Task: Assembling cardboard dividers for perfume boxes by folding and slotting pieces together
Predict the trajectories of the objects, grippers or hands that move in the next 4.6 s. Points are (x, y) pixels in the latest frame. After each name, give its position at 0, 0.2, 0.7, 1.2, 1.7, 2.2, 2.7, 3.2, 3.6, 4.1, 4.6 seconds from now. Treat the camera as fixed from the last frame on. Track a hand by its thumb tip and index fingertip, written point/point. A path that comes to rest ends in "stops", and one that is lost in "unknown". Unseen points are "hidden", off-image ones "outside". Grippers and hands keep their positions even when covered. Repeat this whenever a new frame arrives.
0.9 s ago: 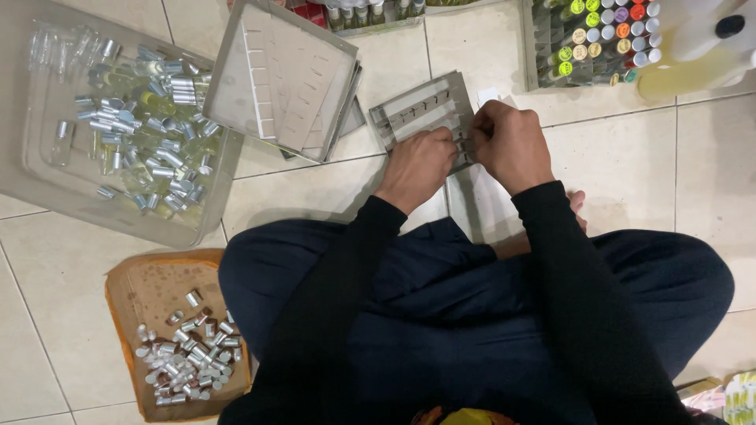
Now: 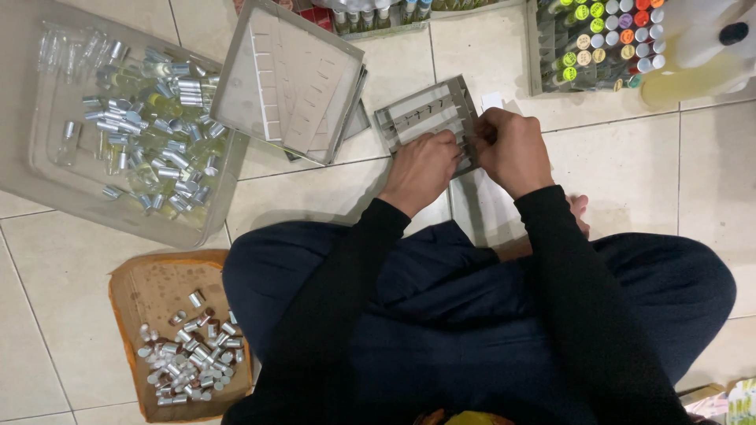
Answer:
left hand: (457, 160)/(449, 166) (456, 161)/(448, 165) (457, 160)/(451, 162) (437, 116)/(443, 110) (451, 121)/(450, 110) (449, 126)/(445, 128) (446, 132)/(446, 109) stops

